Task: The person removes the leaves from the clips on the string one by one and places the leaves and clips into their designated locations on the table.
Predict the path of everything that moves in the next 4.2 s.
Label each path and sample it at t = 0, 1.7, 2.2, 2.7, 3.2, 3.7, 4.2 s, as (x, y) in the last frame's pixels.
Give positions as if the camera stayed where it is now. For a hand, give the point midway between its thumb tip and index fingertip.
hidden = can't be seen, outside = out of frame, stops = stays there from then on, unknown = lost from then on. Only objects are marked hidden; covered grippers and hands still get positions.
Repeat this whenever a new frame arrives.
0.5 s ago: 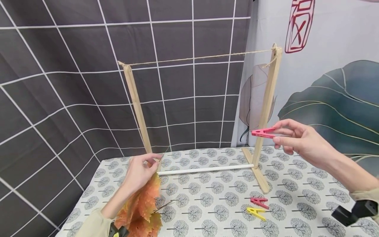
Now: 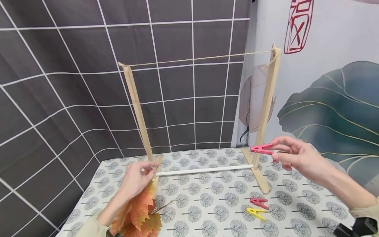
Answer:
red clothespin: (262, 149) (268, 194) (270, 203) (275, 209) (275, 214) (274, 214) hidden
orange maple leaf: (141, 205) (136, 213) (135, 216) (136, 219) (137, 222) (138, 224) hidden
left hand: (158, 169) (153, 186) (154, 188) (156, 190) (157, 192) (159, 196) unknown
right hand: (277, 151) (280, 196) (283, 203) (286, 208) (285, 212) (283, 211) unknown

